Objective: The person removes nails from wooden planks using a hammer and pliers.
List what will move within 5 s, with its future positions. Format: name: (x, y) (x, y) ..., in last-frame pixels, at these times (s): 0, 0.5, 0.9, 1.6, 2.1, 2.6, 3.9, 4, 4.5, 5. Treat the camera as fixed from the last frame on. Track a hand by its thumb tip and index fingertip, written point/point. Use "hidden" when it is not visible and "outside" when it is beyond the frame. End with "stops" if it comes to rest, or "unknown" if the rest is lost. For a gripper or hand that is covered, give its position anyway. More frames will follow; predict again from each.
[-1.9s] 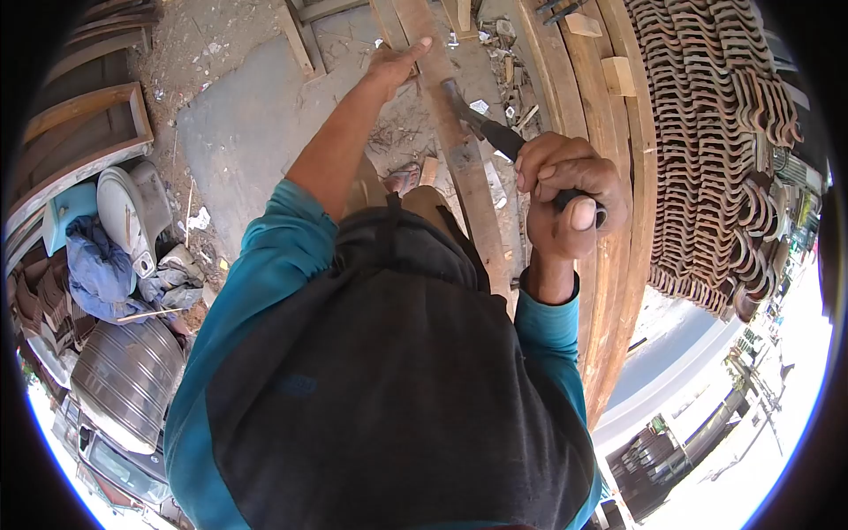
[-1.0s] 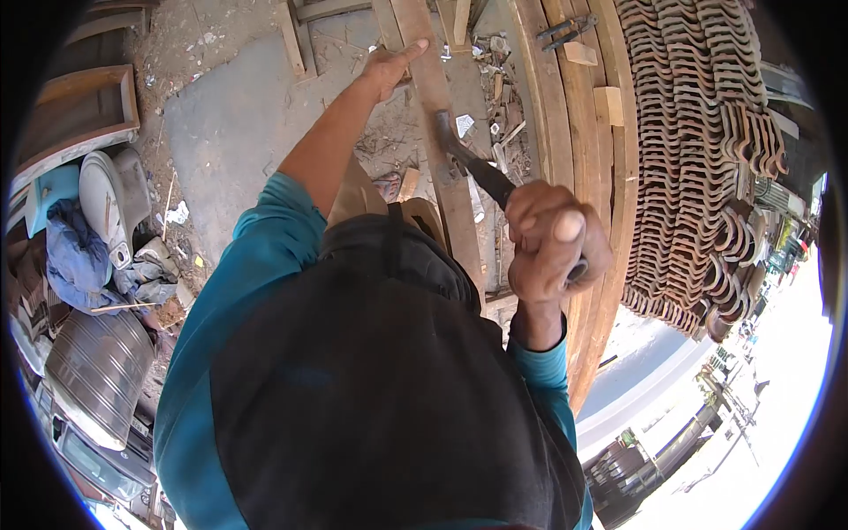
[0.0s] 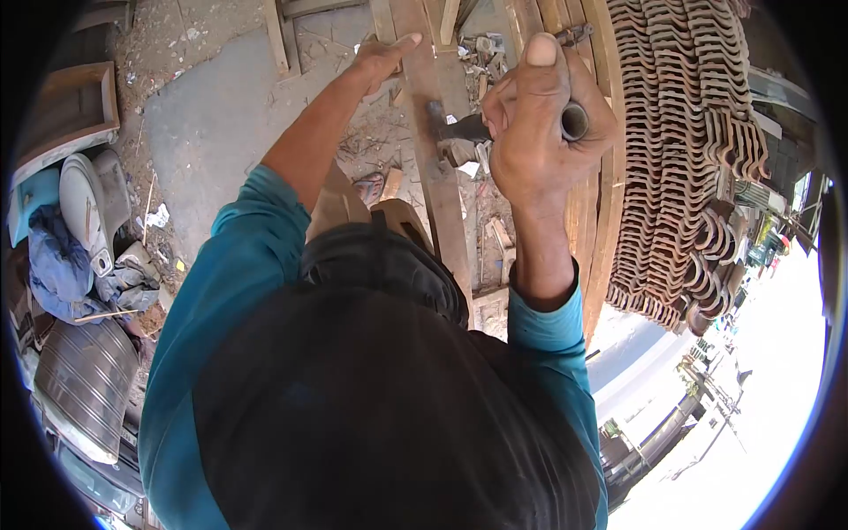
claw hammer with black handle: (474, 129) (488, 139) (502, 170) (519, 220) (528, 221) (518, 222) (533, 89) (541, 99) (500, 42) (468, 15)
short rectangular wooden batten: (383, 23) (382, 28) (380, 29) (433, 125) (427, 123) (434, 116) (434, 111) (437, 113) (438, 113) (431, 118)
left hand: (425, 25)/(415, 34) (412, 31)/(395, 37) (406, 65)/(372, 55) (402, 153)/(410, 117) (398, 152)/(397, 126) (404, 144)/(404, 117) (408, 133)/(406, 107) (407, 138)/(407, 112) stops
right hand: (542, 80)/(540, 126) (593, 92)/(561, 124) (632, 205)/(589, 208) (603, 315)/(566, 297) (593, 309)/(552, 297) (571, 333)/(535, 315) outside/(580, 28) (616, 14)/(591, 63) outside outside

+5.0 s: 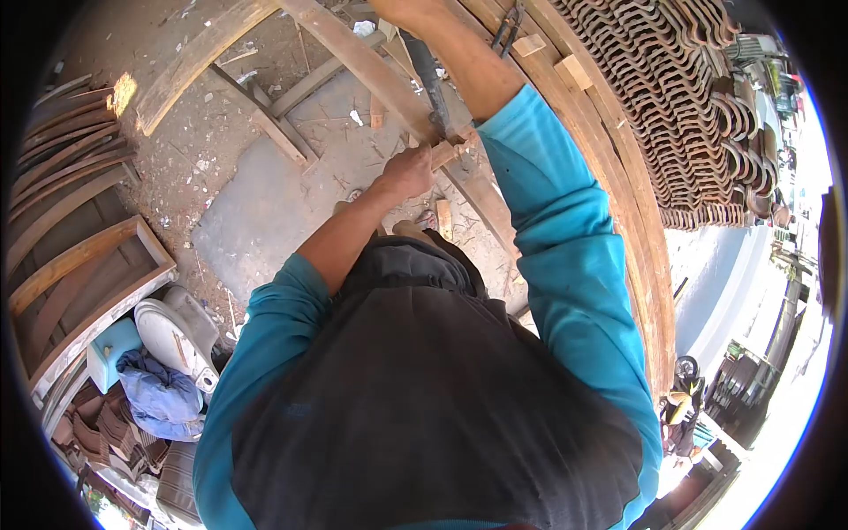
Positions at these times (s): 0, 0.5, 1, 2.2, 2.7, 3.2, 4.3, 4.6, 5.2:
claw hammer with black handle: (423, 66) (489, 101) (539, 211) (479, 324) (498, 278) (474, 227) (479, 256) (490, 243) (502, 256)
short rectangular wooden batten: (444, 151) (377, 146) (439, 178) (529, 247) (506, 180) (448, 55) (453, 63) stops
left hand: (431, 176)/(420, 158) (391, 177)/(399, 174) (443, 211)/(445, 212) (513, 275)/(516, 270) (485, 206)/(483, 191) (444, 88)/(434, 78) stops
right hand: outside (583, 0)/(561, 37) (640, 224)/(608, 238) (512, 360)/(499, 330) (469, 278)/(462, 280) (454, 225)/(447, 237) (488, 241)/(468, 248) (483, 234)/(473, 248) (488, 247)/(486, 259)

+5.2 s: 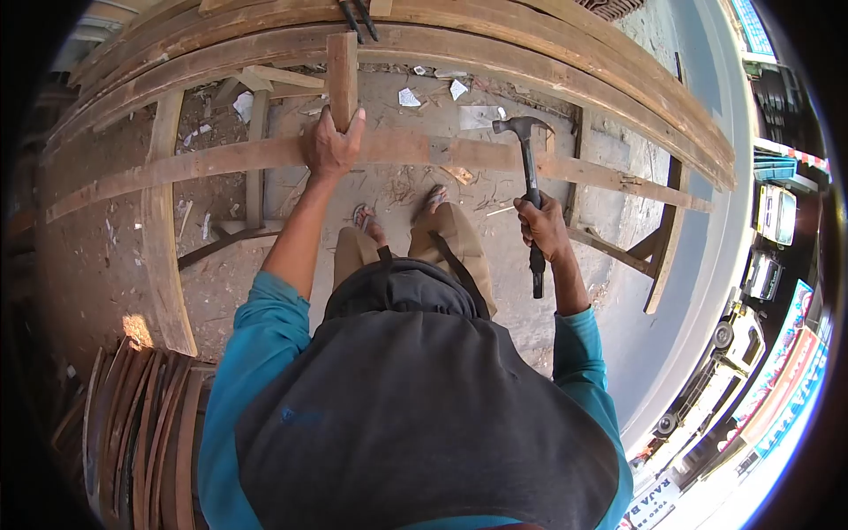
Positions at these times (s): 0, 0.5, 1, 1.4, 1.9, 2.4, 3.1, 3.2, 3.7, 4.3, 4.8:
claw hammer with black handle: (531, 192) (543, 33) (544, 40) (544, 40) (544, 40) (544, 40) (544, 40) (544, 40) (544, 40) (544, 40) hidden
black pincer pliers: (358, 16) (358, 16) outside outside (498, 114) (462, 208) (453, 213) (452, 216) (449, 229) (427, 232) (412, 227)
short rectangular wooden batten: (343, 85) (334, 85) (320, 89) (330, 86) (320, 8) (308, 25) stops
long narrow wooden plank: (404, 146) (404, 146) (404, 146) (404, 146) (404, 146) (414, 150) (406, 159) (405, 161) (395, 167) (390, 174) (401, 171)
left hand: (364, 113)/(340, 116) (359, 108)/(337, 115) (347, 111)/(332, 120) (351, 112)/(332, 113) (329, 26)/(303, 27) (341, 173)/(345, 138) (343, 172)/(342, 140) (343, 176)/(341, 144) (342, 180)/(338, 156) (345, 188)/(340, 160) (348, 189)/(343, 157)
right hand: (518, 201)/(524, 211) (551, 45)/(562, 36) (336, 46)/(345, 16) (347, 29)/(342, 4) (488, 133)/(473, 114) (471, 233)/(462, 208) (475, 232)/(454, 219) (474, 233)/(455, 220) (459, 242)/(448, 234) (417, 242)/(409, 251) (399, 234)/(395, 236)

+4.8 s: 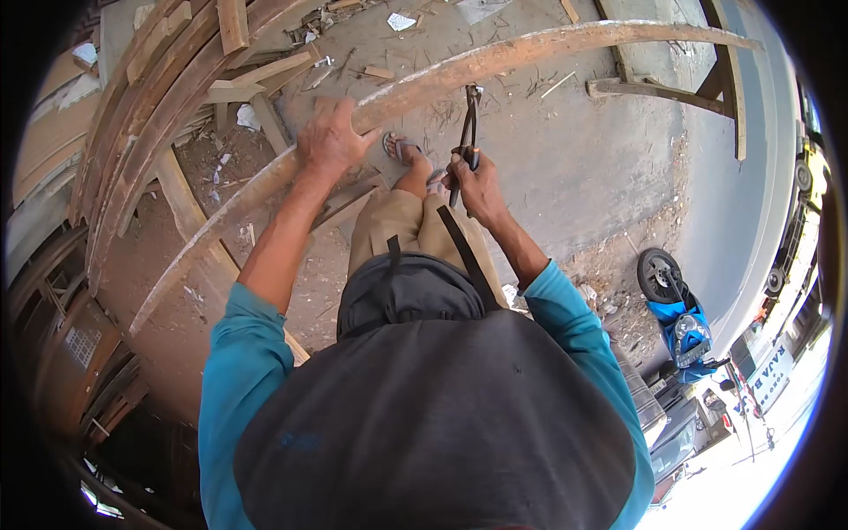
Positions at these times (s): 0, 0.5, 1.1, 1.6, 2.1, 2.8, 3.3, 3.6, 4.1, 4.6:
black pincer pliers: (468, 139) (511, 140) (453, 136) (426, 133) (480, 148) (466, 159) (511, 128) (466, 157) (483, 137) (489, 144)
right hand: (457, 154)/(454, 158) (512, 140)/(492, 151) (444, 137)/(427, 156) (407, 131)/(398, 133) (485, 167)/(471, 154) (479, 182)/(475, 164) (493, 158)/(493, 137) (472, 181)/(476, 157) (476, 157)/(473, 165) (505, 158)/(484, 148)

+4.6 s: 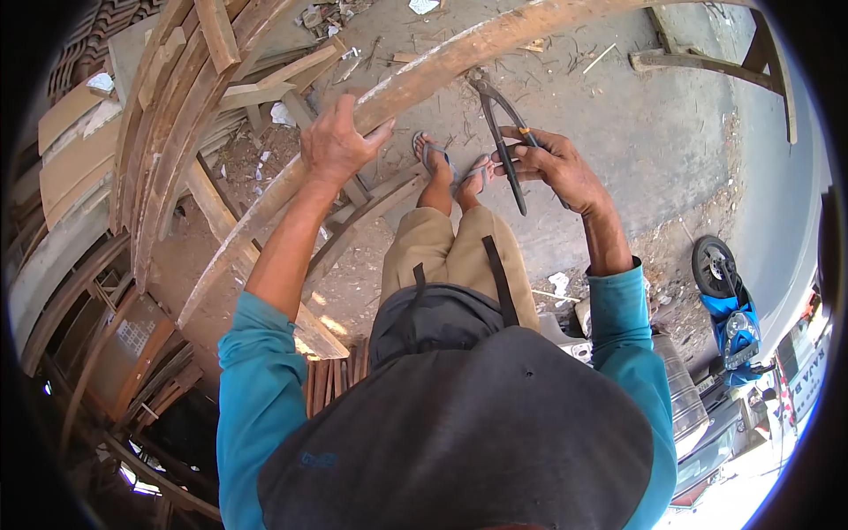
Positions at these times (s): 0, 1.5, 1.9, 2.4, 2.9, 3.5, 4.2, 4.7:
black pincer pliers: (507, 132) (440, 126) (469, 140) (511, 134) (488, 130) (441, 121) (502, 134) (459, 125)
left hand: (389, 125)/(356, 105) (387, 133)/(353, 114) (388, 128)/(354, 105) (348, 160)/(331, 114) (339, 163)/(316, 138) (340, 158)/(316, 139) (341, 162)/(318, 140) (341, 160)/(317, 132)
right hand: (525, 148)/(504, 137) (431, 117)/(408, 135) (469, 153)/(458, 132) (523, 158)/(494, 135) (478, 147)/(471, 175) (423, 124)/(394, 142) (513, 133)/(478, 142) (447, 129)/(428, 155)

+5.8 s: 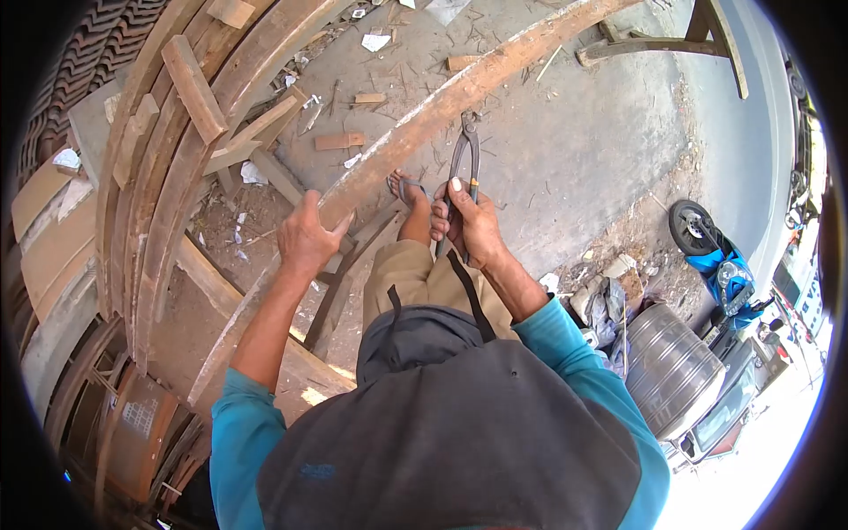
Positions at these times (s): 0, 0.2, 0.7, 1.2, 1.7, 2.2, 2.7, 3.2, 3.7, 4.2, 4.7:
black pincer pliers: (462, 172) (424, 176) (522, 210) (593, 192) (634, 174) (647, 174) (664, 93) outside hidden outside outside
long narrow wooden plank: (424, 122) (424, 129) (503, 93) (518, 229) (518, 229) (654, 29) (425, 107) (397, 119) (468, 57) (452, 63) (457, 54)
left hand: (344, 214)/(318, 199) (343, 218)/(315, 203) (350, 217)/(320, 204) (469, 218)/(453, 190) (428, 213)/(381, 198) (478, 113)/(439, 71) (471, 114)/(437, 84) (466, 111)/(431, 91) (482, 75)/(422, 73) (473, 38)/(412, 66) (416, 24)/(385, 35)
right hand: (456, 178)/(439, 195) (413, 162)/(391, 175) (521, 221)/(507, 209) (599, 198)/(581, 182) (642, 175)/(626, 166) (638, 179)/(633, 174) (662, 96)/(653, 84) outside unknown

